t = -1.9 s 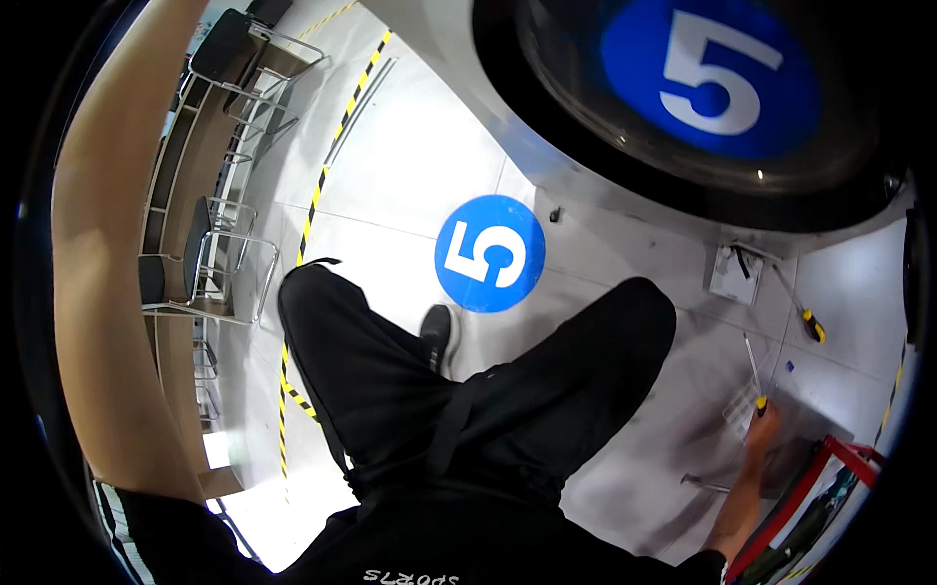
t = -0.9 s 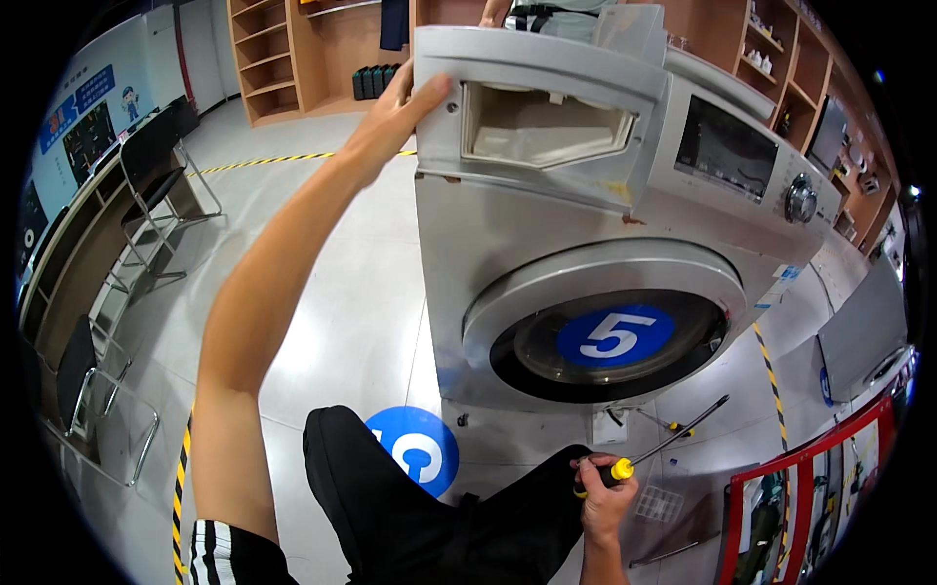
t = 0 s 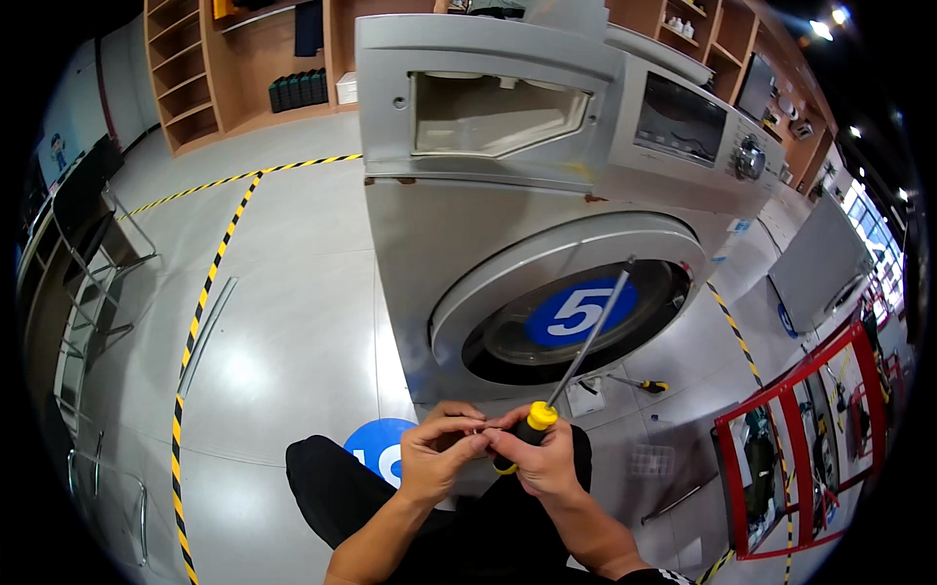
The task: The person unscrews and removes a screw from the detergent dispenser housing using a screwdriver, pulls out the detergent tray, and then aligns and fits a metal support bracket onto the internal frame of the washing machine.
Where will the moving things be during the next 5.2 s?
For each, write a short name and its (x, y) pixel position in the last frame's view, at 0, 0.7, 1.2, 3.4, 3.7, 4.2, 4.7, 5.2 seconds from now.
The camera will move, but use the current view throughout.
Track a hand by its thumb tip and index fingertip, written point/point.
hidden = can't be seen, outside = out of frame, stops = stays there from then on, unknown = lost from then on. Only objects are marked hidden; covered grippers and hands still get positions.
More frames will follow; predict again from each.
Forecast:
yellow and black screwdriver: (548, 408) (598, 397) (596, 411) (362, 396) (364, 436) (366, 463) (396, 486) (477, 520)
handful of metal screws: (479, 431) (494, 413) (497, 420) hidden hidden hidden hidden hidden
left hand: (480, 438)/(479, 423) (477, 405)/(500, 380) (484, 425)/(499, 391) (228, 352)/(227, 348) (229, 340)/(230, 342) (275, 353)/(270, 352) (356, 430)/(363, 422) (454, 493)/(457, 508)
right hand: (490, 436)/(499, 425) (555, 418)/(542, 405) (549, 438)/(541, 413) (349, 409)/(357, 408) (349, 445)/(356, 447) (343, 459)/(349, 460) (378, 483)/(386, 479) (462, 518)/(470, 511)

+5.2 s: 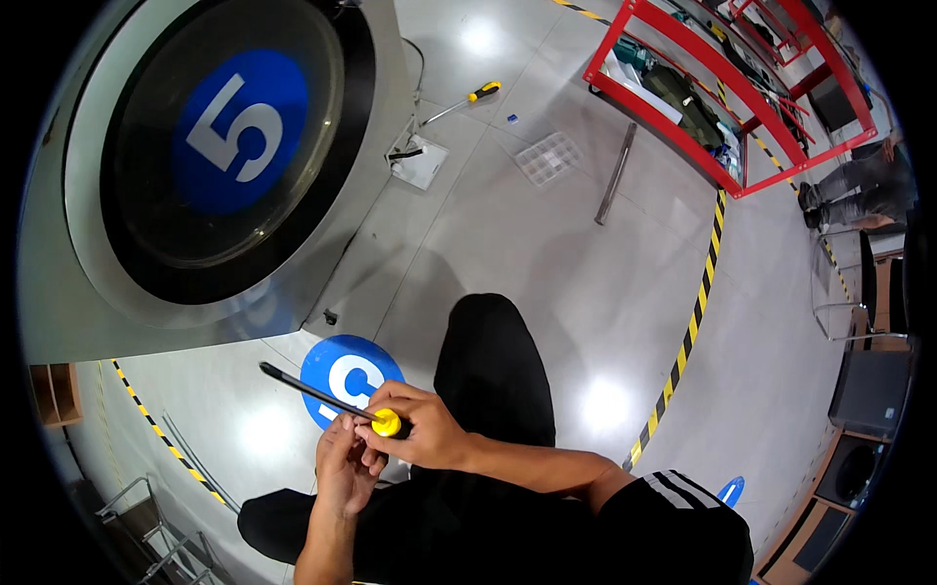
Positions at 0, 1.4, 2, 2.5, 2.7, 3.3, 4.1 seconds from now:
yellow and black screwdriver: (381, 421) (501, 360) (481, 339) (484, 335) (475, 339) (455, 334) (478, 356)
small silver screw: hidden (354, 321) (397, 327) (398, 343) (396, 352) (394, 340) (390, 340)
handful of metal screws: hidden (384, 351) (409, 358) (412, 366) (414, 370) (414, 370) (422, 368)
left hand: (339, 416)/(359, 423) (349, 324)/(352, 320) (378, 331)/(396, 317) (382, 346)/(397, 330) (386, 350)/(396, 337) (371, 344)/(403, 307) (357, 347)/(398, 302)
right hand: (364, 436)/(364, 420) (478, 387)/(472, 385) (439, 364)/(443, 347) (436, 363)/(444, 347) (436, 360)/(441, 340) (434, 352)/(425, 328) (440, 375)/(439, 357)

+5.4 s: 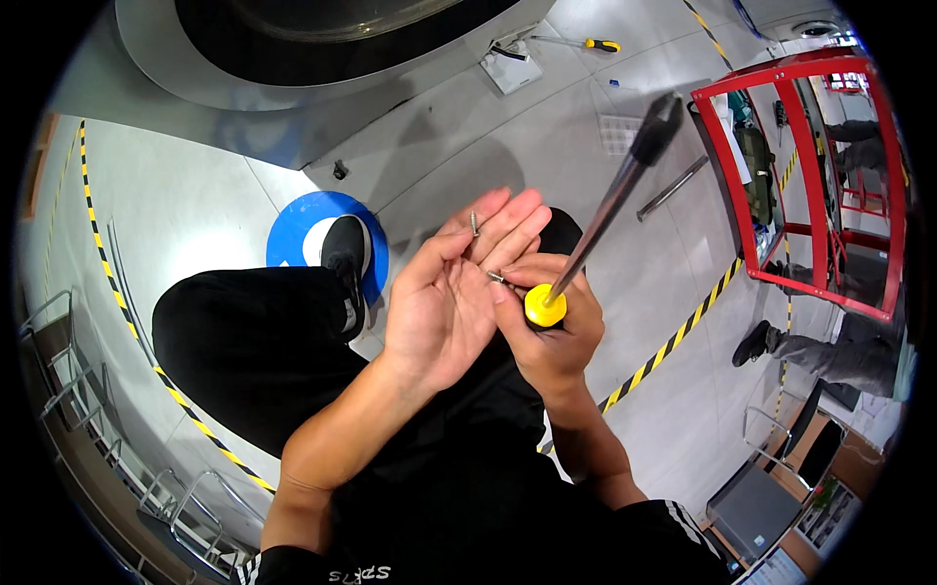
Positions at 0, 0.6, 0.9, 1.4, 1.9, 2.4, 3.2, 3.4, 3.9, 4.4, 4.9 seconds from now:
yellow and black screwdriver: (549, 300) (593, 309) (607, 310) (608, 320) (577, 297) (578, 282) (555, 268) (540, 268) (600, 317) (619, 319) (615, 311)
small silver screw: (474, 224) (483, 222) (508, 230) (523, 261) hidden hidden (408, 155) (345, 115) (381, 47) (427, 48) (393, 6)
handful of metal screws: (499, 278) (494, 269) (516, 283) (537, 305) (483, 286) (499, 247) (407, 213) (358, 180) (424, 148) (426, 156) (412, 115)
left hand: (462, 230)/(507, 190) (471, 230)/(509, 195) (499, 239)/(532, 199) (512, 257)/(555, 226) (479, 236)/(498, 227) (477, 202)/(499, 196) (389, 168)/(411, 162) (325, 124)/(349, 128) (335, 48)/(391, 19) (390, 47)/(448, 43) (371, 19)/(420, 8)
right hand: (500, 287)/(516, 274) (529, 305)/(549, 287) (551, 308)/(562, 299) (555, 325)/(565, 308) (555, 308)/(546, 297) (550, 294)/(540, 282) (536, 289)/(513, 267) (540, 303)/(524, 275) (598, 358)/(613, 298) (614, 356)/(645, 304) (627, 383)/(640, 311)

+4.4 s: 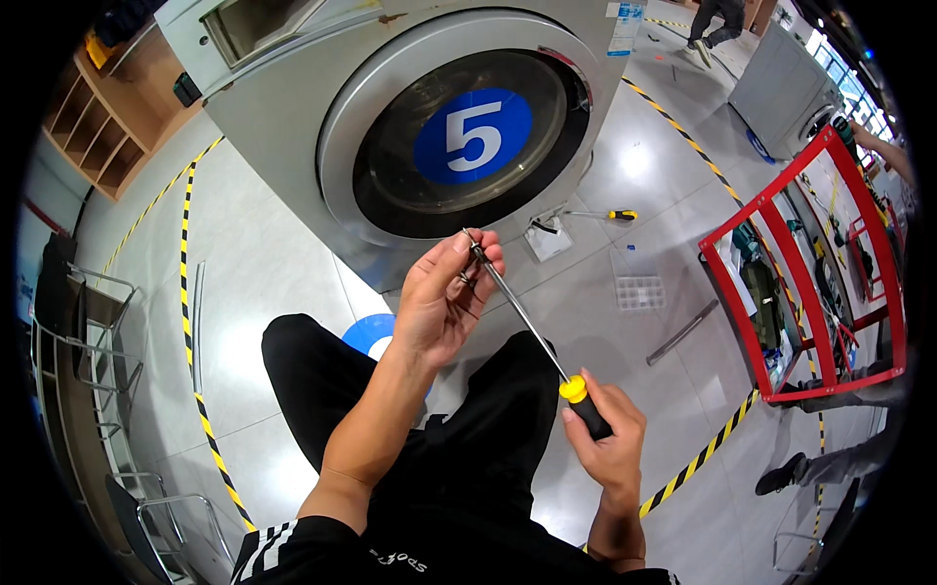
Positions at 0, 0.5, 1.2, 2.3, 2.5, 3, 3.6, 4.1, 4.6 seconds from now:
yellow and black screwdriver: (570, 385) (560, 373) (465, 116) (411, 29) outside outside (439, 4) outside outside
small silver screw: (470, 238) (461, 216) (387, 4) outside outside outside outside outside outside
handful of metal screws: (466, 279) (464, 264) (397, 52) (389, 41) (392, 34) (408, 24) hidden hidden hidden
left hand: (457, 236)/(478, 237) (452, 220)/(471, 218) (375, 8)/(397, 2) outside outside outside stops
right hand: (569, 412)/(585, 374) (570, 419)/(579, 376) (495, 199)/(479, 131) (423, 84)/(423, 41) (448, 23)/outside (501, 29)/outside (443, 60)/(509, 18) (480, 63)/(541, 10) (468, 40)/outside

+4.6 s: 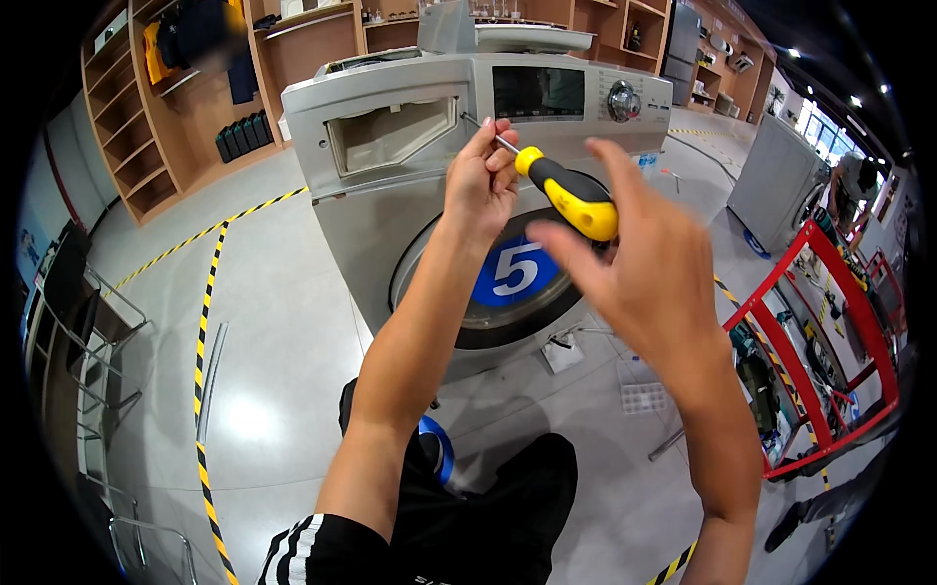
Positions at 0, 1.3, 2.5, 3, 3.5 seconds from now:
right hand: (563, 224)/(600, 195) (555, 228)/(601, 205) (563, 227)/(598, 204) (561, 216)/(595, 195) (550, 238)/(591, 218)

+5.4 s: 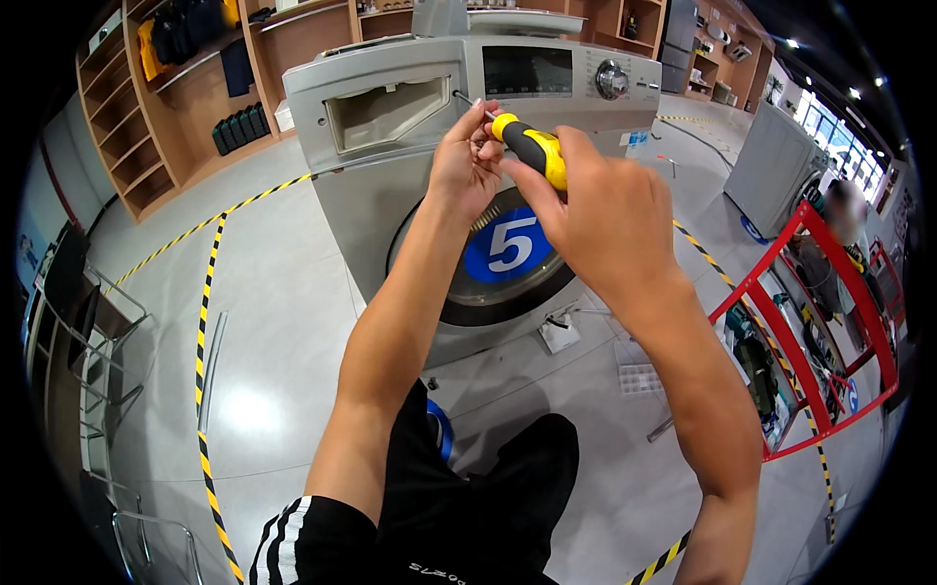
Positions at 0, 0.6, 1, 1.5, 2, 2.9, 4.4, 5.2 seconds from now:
yellow and black screwdriver: (505, 127) (507, 133) (538, 145) (772, 371) hidden (160, 538) outside (155, 73)
handful of metal screws: hidden (480, 190) (500, 241) (535, 208) (618, 130) (83, 189) (144, 76) (129, 121)
left hand: (475, 100)/(496, 107) (446, 151)/(487, 150) (475, 212)/(509, 202) (512, 199)/(565, 182) (618, 155)/(673, 125) (134, 117)/(343, 80) (151, 70)/(242, 34) (174, 77)/(273, 62)
right hand: (532, 187)/(568, 166) (532, 186)/(564, 164) (584, 208)/(596, 151) (813, 403)/(758, 392) unknown

